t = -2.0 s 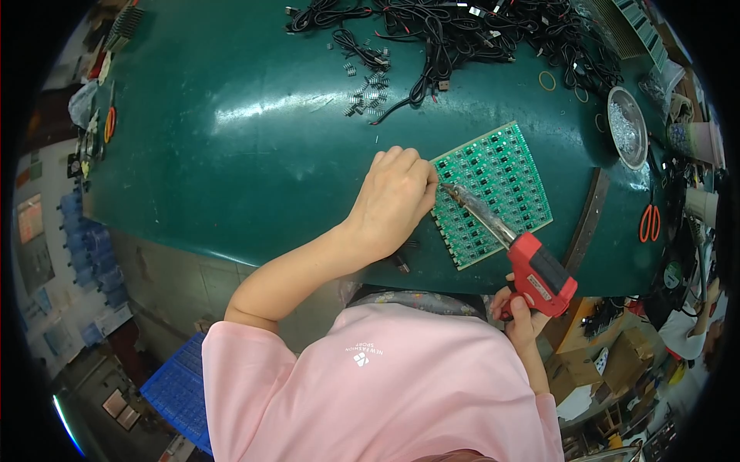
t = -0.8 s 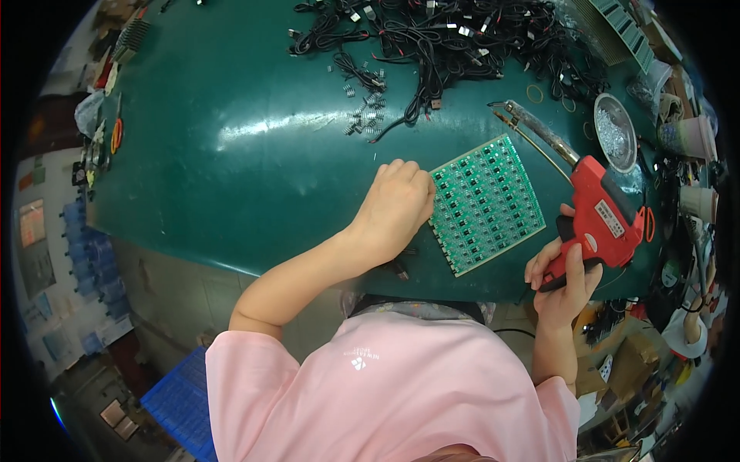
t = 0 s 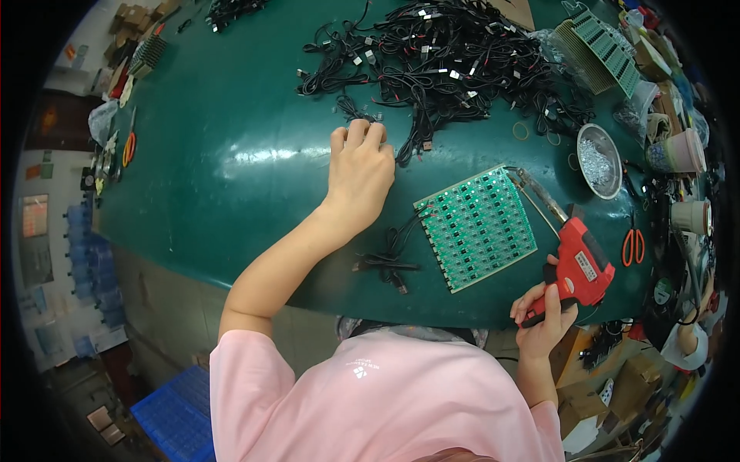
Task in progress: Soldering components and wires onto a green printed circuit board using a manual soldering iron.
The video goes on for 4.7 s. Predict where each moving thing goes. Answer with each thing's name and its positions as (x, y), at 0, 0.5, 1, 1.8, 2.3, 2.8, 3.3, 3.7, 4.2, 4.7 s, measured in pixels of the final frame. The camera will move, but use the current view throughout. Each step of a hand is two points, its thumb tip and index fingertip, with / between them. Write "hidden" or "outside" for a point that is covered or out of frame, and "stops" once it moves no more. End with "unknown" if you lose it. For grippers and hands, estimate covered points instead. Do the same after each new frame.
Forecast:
red soldering gun: (580, 259) (583, 259) (540, 232) (542, 255) (548, 241) (553, 255) (540, 292) stops
bundled black USB cable: (350, 111) (416, 149) (460, 268) (476, 267) (479, 266) (334, 201) (355, 206) stops
left hand: (382, 166)/(384, 157) (407, 101)/(410, 97) (451, 272)/(453, 267) (474, 274)/(475, 261) (475, 266)/(474, 259) (422, 227)/(426, 221) (429, 220)/(429, 215) stops
right hand: (557, 281)/(553, 254) (553, 281)/(552, 255) (480, 265)/(498, 239) (487, 268)/(493, 260) (494, 261)/(502, 253) (525, 285)/(531, 258) (520, 320)/(521, 296) (515, 321)/(519, 297) stops

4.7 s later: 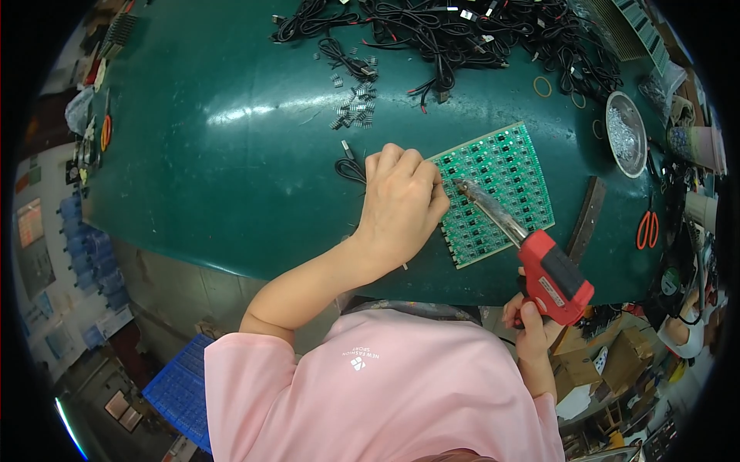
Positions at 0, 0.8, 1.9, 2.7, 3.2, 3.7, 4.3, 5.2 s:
red soldering gun: (550, 273) (555, 243) (533, 279) (548, 282) (533, 280) (532, 280) (632, 250) (640, 241)
bundled black USB cable: (349, 169) (356, 163) (362, 150) (360, 151) (360, 151) (361, 150) (361, 153) (381, 165)
left hand: (432, 188)/(434, 183) (427, 198)/(440, 187) (421, 199)/(439, 184) (421, 196)/(438, 184) (417, 196)/(436, 184) (418, 197)/(436, 184) (420, 198)/(437, 183) (454, 13)/(448, 7)
right hand: (520, 300)/(524, 276) (526, 274)/(533, 234) (506, 306)/(509, 279) (517, 307)/(523, 277) (509, 307)/(509, 284) (508, 305)/(504, 295) (604, 277)/(613, 244) (606, 256)/(614, 230)

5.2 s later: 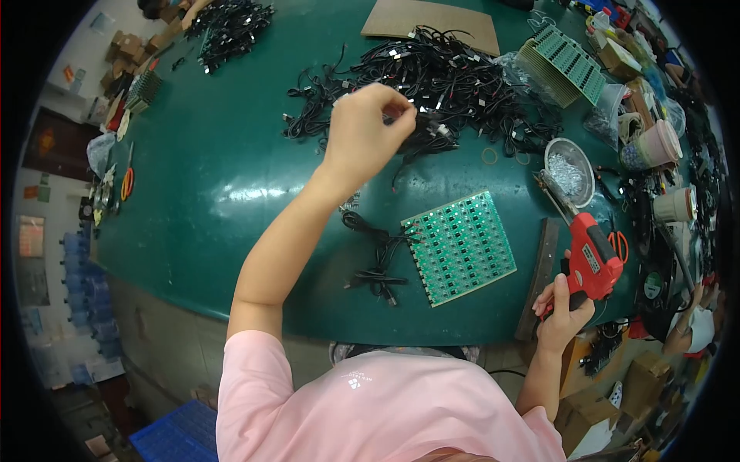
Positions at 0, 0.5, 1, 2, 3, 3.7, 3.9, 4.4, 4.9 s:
red soldering gun: (592, 252) (589, 259) (576, 250) (502, 256) (529, 303) (518, 300) (518, 300) (525, 303) (532, 286)
bundled black USB cable: (430, 136) (409, 217) (383, 142) (395, 239) (353, 218) stops
left hand: (409, 114)/(405, 110) (420, 175)/(421, 168) (378, 139)/(379, 127) (432, 290)/(438, 280) (417, 249)/(413, 247) stops
right hand: (562, 274)/(567, 252) (556, 279)/(562, 255) (540, 277)/(545, 249) (454, 287)/(458, 279) (507, 330)/(509, 307) (499, 325)/(497, 312) (499, 326)/(497, 313) (501, 331)/(506, 309) (508, 311)/(506, 284)

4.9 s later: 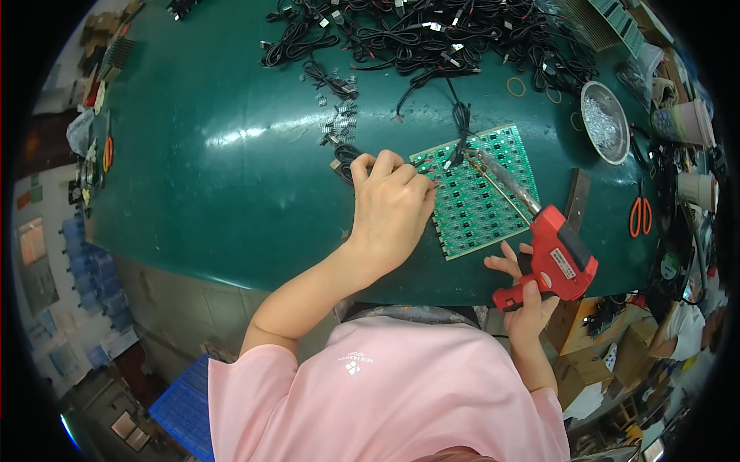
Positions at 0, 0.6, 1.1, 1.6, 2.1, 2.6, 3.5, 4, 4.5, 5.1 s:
red soldering gun: (560, 251) (551, 259) (531, 285) (529, 282) (533, 285) (631, 262) (621, 232) (559, 232) (565, 224) (563, 225)
bundled black USB cable: (348, 155) (356, 142) stops
bundled black USB cable: (460, 120) (460, 120) (460, 120) (460, 120) (460, 120) (460, 120) (476, 161) (482, 265) (475, 287) (470, 288)
left hand: (429, 192)/(428, 186) (416, 205)/(432, 187) (413, 206)/(434, 190) (415, 207)/(434, 189) (415, 207)/(432, 192) (413, 203)/(425, 191) (486, 145)/(491, 130) (489, 268)/(484, 260) (488, 251)/(488, 244) (486, 258)/(483, 254)
right hand: (532, 278)/(530, 243) (524, 284)/(528, 249) (504, 312)/(506, 285) (501, 308)/(502, 286) (504, 311)/(509, 281) (602, 275)/(611, 247) (590, 253)/(592, 230) (498, 264)/(514, 244) (505, 255)/(520, 241) (504, 253)/(519, 237)

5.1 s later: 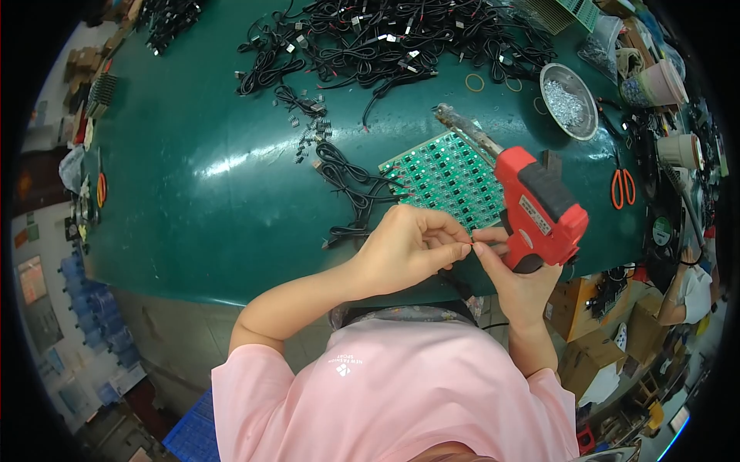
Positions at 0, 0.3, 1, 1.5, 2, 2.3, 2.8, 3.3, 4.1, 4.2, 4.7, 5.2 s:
red soldering gun: (536, 206) (534, 206) (554, 234) (529, 267) (524, 265) (523, 263) (536, 263) (532, 235) (535, 255) (533, 265) (522, 278) (521, 279)
bundled black USB cable: (454, 282) (452, 283) (406, 203) (407, 255) (408, 257) (409, 257) (408, 258) (406, 261) (400, 267) stops
left hand: (465, 249)/(462, 247) (464, 245)/(462, 240) (406, 204)/(406, 194) (408, 203)/(404, 200) (409, 203)/(405, 200) (409, 203)/(405, 200) (408, 202)/(403, 200) (406, 205)/(406, 199) (413, 207)/(412, 200) (414, 208)/(413, 201) unknown
right hand: (481, 242)/(494, 225) (479, 248)/(493, 220) (526, 263)/(529, 234) (506, 299)/(505, 273) (505, 293)/(500, 272) (503, 292)/(501, 277) (514, 293)/(513, 262) (509, 268)/(512, 231) (510, 281)/(504, 253) (508, 294)/(503, 266) (500, 308)/(497, 285) (499, 307)/(499, 283)

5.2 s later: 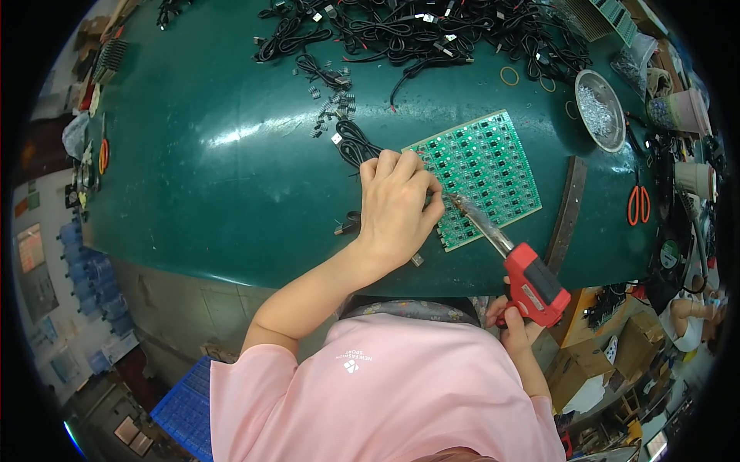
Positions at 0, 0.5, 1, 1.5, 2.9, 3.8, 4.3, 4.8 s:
red soldering gun: (532, 282) (621, 240) (648, 203) (587, 169) (572, 181) (575, 179) (568, 169) (544, 170)
bundled black USB cable: (416, 256) (412, 254) (401, 248) (378, 234) (378, 234) (378, 234) (378, 234) hidden
bundled black USB cable: (323, 72) (323, 72) (323, 72) (323, 72) (323, 72) (245, 16) (415, 183) (461, 227)
left hand: (432, 195)/(431, 190) (430, 194)/(430, 189) (481, 248)/(481, 226) outside (313, 53)/(288, 57) (260, 23)/(263, 16) (431, 182)/(427, 185) (457, 222)/(450, 224)
right hand: (508, 308)/(509, 283) (592, 264)/(601, 233) (618, 218)/(620, 193) (559, 191)/(554, 163) (542, 192)/(543, 165) (543, 189)/(543, 163) (493, 199)/(518, 166) (479, 214)/(487, 201)

